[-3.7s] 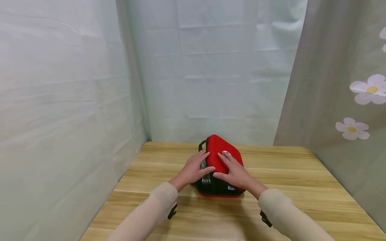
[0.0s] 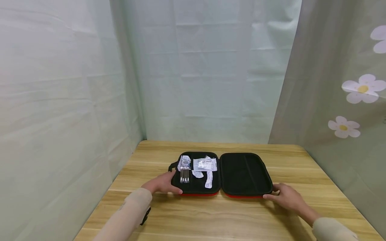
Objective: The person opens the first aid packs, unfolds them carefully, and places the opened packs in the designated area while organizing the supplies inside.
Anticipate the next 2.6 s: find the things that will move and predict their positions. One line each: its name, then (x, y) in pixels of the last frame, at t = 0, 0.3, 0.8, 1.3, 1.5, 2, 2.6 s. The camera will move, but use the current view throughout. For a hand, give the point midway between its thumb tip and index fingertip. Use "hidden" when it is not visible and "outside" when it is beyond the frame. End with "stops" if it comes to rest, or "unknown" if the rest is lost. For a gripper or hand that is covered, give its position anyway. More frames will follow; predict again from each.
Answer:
right hand: (260, 195) (262, 200) (265, 192) (255, 179) (244, 173) (227, 162) (214, 159)

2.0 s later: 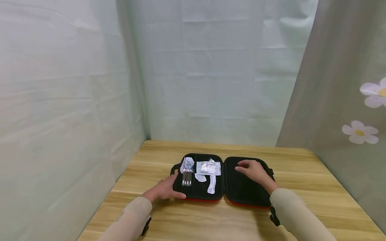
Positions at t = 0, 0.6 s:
right hand: (231, 167) (217, 162)

